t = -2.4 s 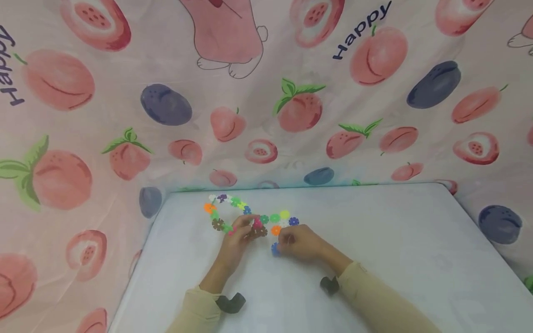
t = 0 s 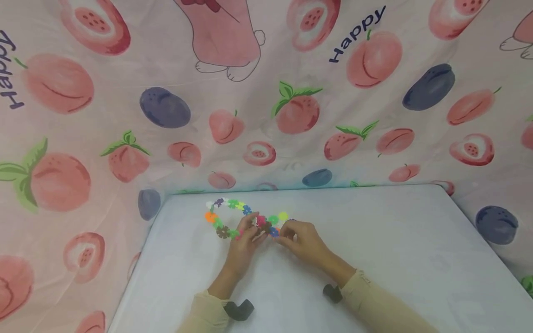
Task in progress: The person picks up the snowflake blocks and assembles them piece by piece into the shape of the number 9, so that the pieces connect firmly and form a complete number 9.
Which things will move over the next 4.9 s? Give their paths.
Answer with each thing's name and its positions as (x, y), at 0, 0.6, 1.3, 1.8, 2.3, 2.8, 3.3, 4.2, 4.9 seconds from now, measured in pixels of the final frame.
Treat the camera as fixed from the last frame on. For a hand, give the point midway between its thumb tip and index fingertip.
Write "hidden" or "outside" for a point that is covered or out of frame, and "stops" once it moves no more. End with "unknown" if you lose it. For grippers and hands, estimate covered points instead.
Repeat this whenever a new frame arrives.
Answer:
dark blue snowflake block: (292, 222) (292, 222) (294, 225) (294, 226) (286, 236) (281, 238) (280, 238) stops
right hand: (279, 239) (295, 227) (294, 226) (295, 225) (288, 235) (284, 238) (284, 236) (282, 234) (280, 232)

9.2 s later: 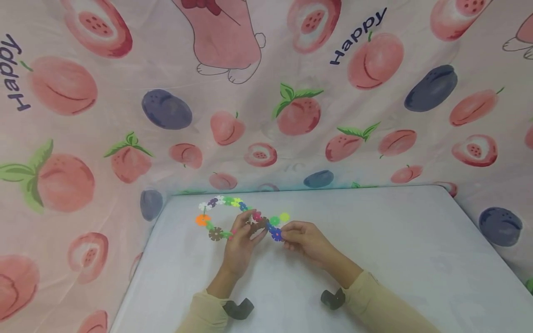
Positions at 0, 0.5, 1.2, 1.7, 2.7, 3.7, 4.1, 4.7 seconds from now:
blue snowflake block: (271, 228) (271, 228) (267, 227) (260, 226) (261, 228) (262, 222) stops
dark blue snowflake block: (277, 235) (277, 236) (273, 234) (266, 231) (266, 233) (268, 226) (268, 224) (269, 222)
yellow snowflake block: (284, 217) (284, 217) (284, 217) (284, 217) (286, 219) (280, 235) (276, 234) (275, 231)
left hand: (255, 217) (255, 218) (251, 217) (241, 215) (244, 217) (246, 212) stops
right hand: (281, 234) (283, 235) (285, 231) (288, 215) (289, 218) (283, 235) (281, 237) (279, 234)

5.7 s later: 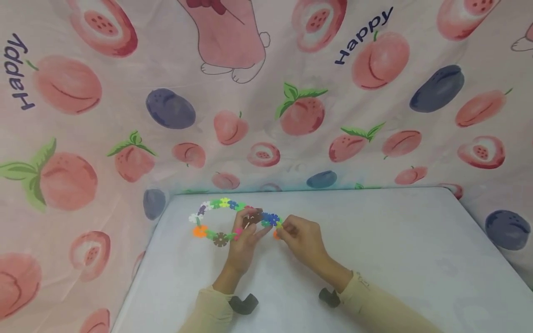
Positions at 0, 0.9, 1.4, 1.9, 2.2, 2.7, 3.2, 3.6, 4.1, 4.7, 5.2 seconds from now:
dark blue snowflake block: (273, 219) (267, 221) (265, 223) (264, 223) (263, 222) (263, 220) (265, 219) (266, 218) (267, 216) (267, 218) (262, 220)
yellow snowflake block: (279, 224) (272, 232) (270, 234) (269, 233) (267, 233) (269, 229) (271, 228) (272, 226) (274, 225) (273, 226) (267, 228)
white snowflake block: (286, 227) (286, 227) (286, 227) (292, 234) (291, 236) (281, 244) (276, 239) (276, 236) (277, 234) (276, 235) (270, 236)
right hand: (280, 231) (293, 228) (291, 233) (292, 236) (293, 236) (283, 240) (279, 238) (279, 236) (279, 233) (279, 234) (282, 229)

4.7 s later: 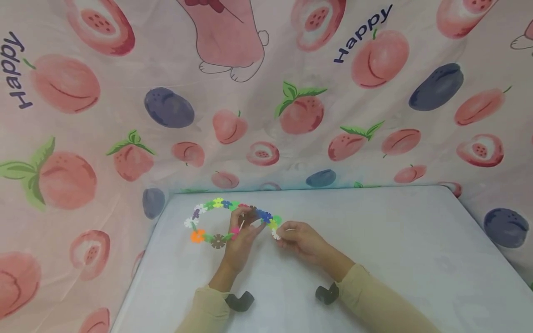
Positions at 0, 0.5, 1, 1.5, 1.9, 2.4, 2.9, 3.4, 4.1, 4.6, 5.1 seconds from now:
multicolored snowflake block assembly: (229, 221) (223, 219) (220, 219) (221, 218) (222, 219) (218, 219) (220, 219) (222, 222) stops
blue snowflake block: (260, 214) (256, 216) (252, 215) (252, 214) (251, 213) (245, 211) stops
dark blue snowflake block: (266, 216) (261, 219) (258, 218) (258, 218) (256, 217) (251, 213) (253, 212) stops
yellow snowflake block: (272, 225) (266, 227) (263, 226) (264, 225) (262, 224) (258, 220) (260, 218) (261, 216) stops
white snowflake block: (276, 234) (269, 235) (266, 235) (266, 234) (265, 233) (262, 228) (265, 224) (266, 222) stops
left hand: (255, 216) (247, 215) (243, 214) (244, 214) (243, 213) (240, 212) (243, 211) (245, 212) (250, 211) (247, 211) (245, 211)

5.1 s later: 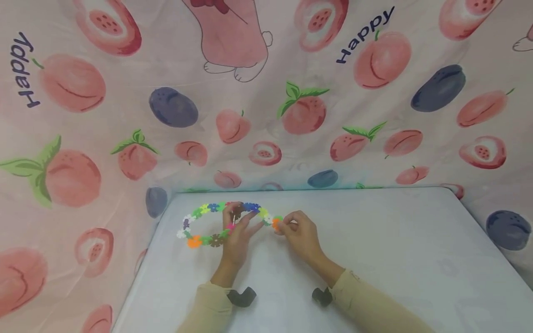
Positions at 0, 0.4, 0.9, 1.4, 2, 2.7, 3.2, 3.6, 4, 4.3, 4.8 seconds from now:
multicolored snowflake block assembly: (224, 223) (223, 218) (222, 217) (224, 218) (225, 220) (226, 223) (221, 218) (217, 218) (212, 221) stops
blue snowflake block: (249, 206) (248, 205) (246, 203) (246, 205) (247, 207) (246, 208) (245, 204) (241, 206) (236, 209) stops
dark blue snowflake block: (255, 208) (254, 206) (253, 206) (254, 207) (254, 209) (253, 210) (252, 207) (247, 209) (243, 212) stops
yellow snowflake block: (263, 212) (262, 212) (259, 213) (261, 214) hidden hidden hidden hidden (249, 222) stops
white snowflake block: (269, 218) (267, 219) (264, 220) (265, 222) (265, 222) (265, 223) (263, 222) (256, 226) (252, 228) stops
orange snowflake block: (277, 224) (275, 225) (270, 226) (270, 227) (270, 228) (270, 227) (268, 228) (261, 234) (256, 237) stops
right hand: (281, 225) (279, 226) (274, 229) (273, 232) (273, 232) (274, 230) (270, 233) (276, 225) (279, 215) (277, 215) (279, 221)

